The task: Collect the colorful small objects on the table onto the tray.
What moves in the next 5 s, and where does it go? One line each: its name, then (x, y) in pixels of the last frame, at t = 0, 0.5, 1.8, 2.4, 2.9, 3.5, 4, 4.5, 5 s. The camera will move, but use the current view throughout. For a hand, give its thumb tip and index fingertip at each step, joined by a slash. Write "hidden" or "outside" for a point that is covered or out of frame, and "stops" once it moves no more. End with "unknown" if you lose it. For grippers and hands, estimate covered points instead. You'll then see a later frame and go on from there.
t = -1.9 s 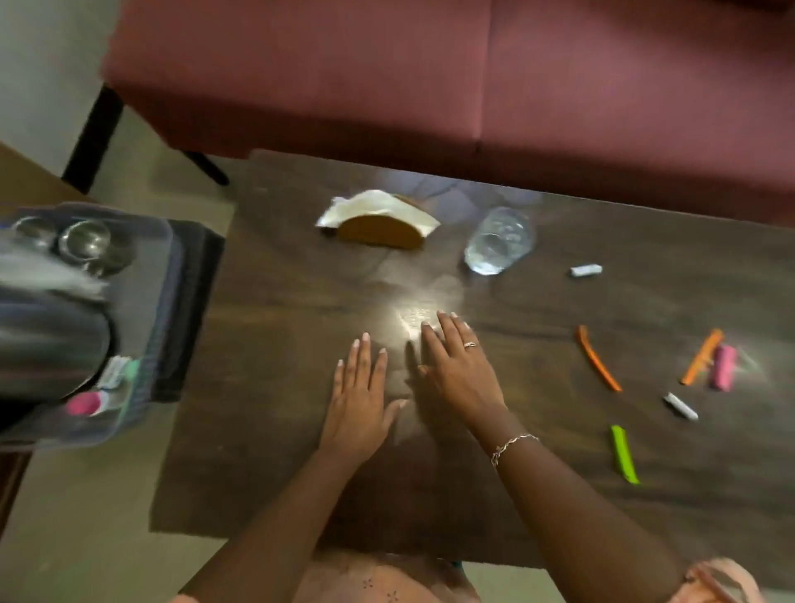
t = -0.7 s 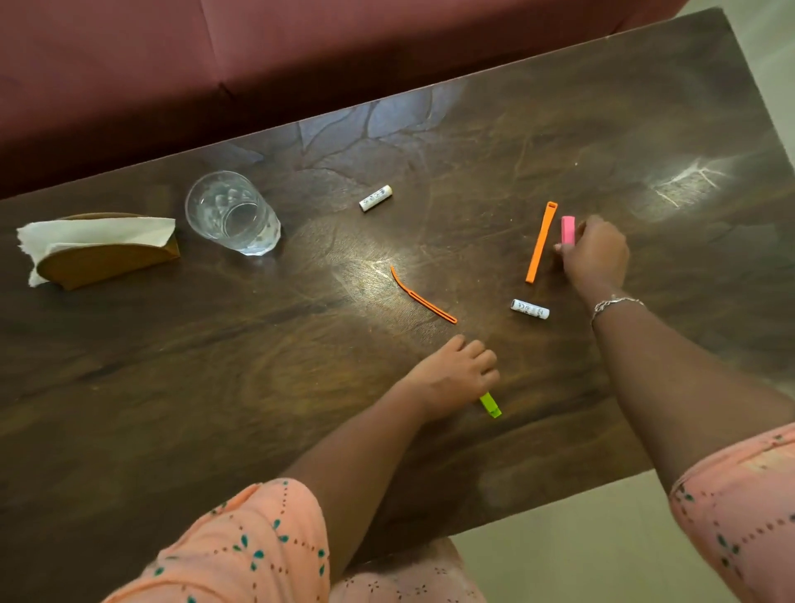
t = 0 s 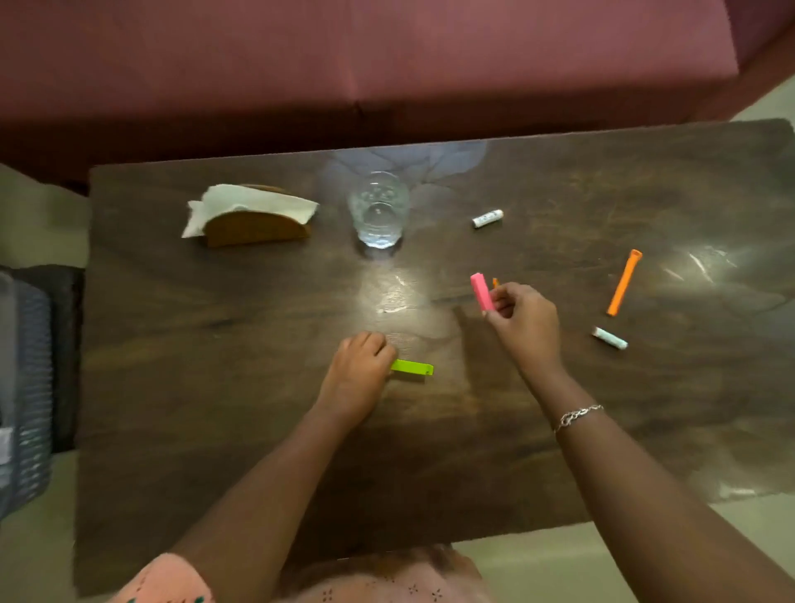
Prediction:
pink bag clip: (483, 295) (18, 370) (3, 415) stops
green bag clip: (406, 367) (61, 455) outside outside outside outside (2, 400) stops
left hand: (385, 396)/(387, 376) (81, 468)/(76, 455) outside outside outside outside (37, 442)/outside (295, 365)/(264, 320) (470, 355)/(477, 341)
right hand: (485, 309)/(488, 300) (79, 369)/(81, 361) outside outside outside (24, 378)/(33, 370) (42, 353)/(15, 328) (325, 334)/(320, 298) (586, 321)/(588, 306)

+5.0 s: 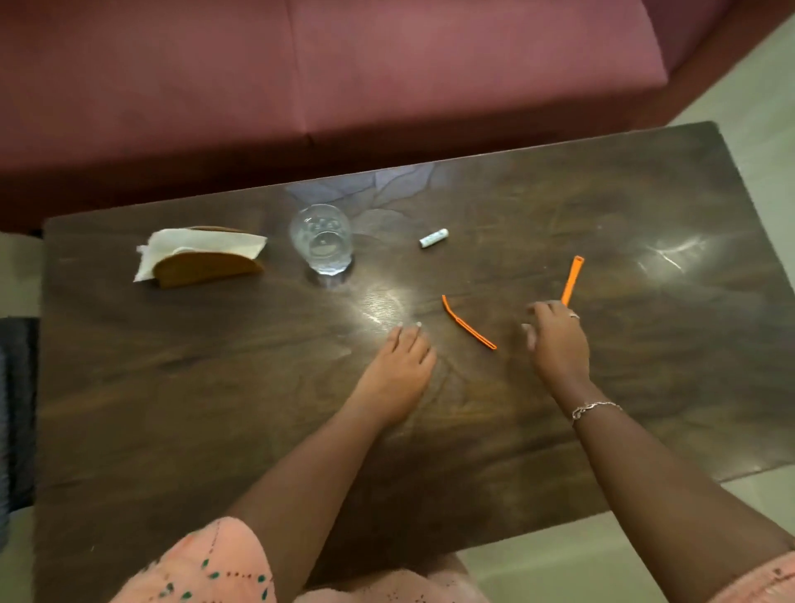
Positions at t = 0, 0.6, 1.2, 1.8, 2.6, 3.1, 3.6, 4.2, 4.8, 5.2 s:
curved orange bag clip: (467, 326) (471, 344) (298, 346) outside outside outside outside outside stops
straight orange bag clip: (571, 282) (563, 291) (401, 301) outside outside outside stops
left hand: (420, 374)/(428, 359) (464, 322)/(464, 317) (281, 362)/(286, 356) outside outside outside outside outside (141, 424)/(99, 387) (332, 379)/(316, 334)
right hand: (531, 331)/(532, 316) (555, 287)/(567, 291) (408, 310)/(405, 299) outside outside outside outside outside (198, 369)/(181, 331) (399, 355)/(398, 319)

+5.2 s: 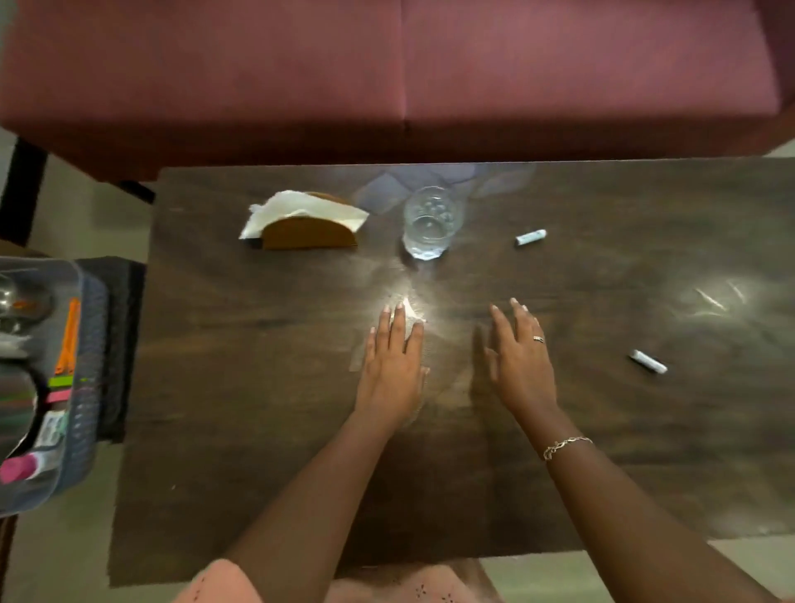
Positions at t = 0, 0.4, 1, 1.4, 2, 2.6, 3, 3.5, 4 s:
white battery: (530, 237) (530, 237) (500, 269) (477, 293) (199, 348) (3, 419) (13, 428) (54, 375) (99, 346)
white battery: (648, 362) (657, 357) (659, 368) (590, 360) (298, 337) (7, 339) (34, 364) (34, 355) hidden
left hand: (427, 360)/(417, 314) (517, 306)/(519, 280) (536, 243)/(545, 235) (475, 294)/(482, 284) (191, 354)/(188, 336) outside outside (35, 377)/(40, 368) (73, 347)/(77, 342)
right hand: (495, 347)/(499, 311) (655, 380)/(654, 362) (651, 383)/(652, 377) (586, 371)/(588, 365) (317, 343)/(315, 330) (36, 335)/(30, 320) (68, 334)/(58, 343) (41, 298)/(44, 294) (113, 300)/(114, 300)

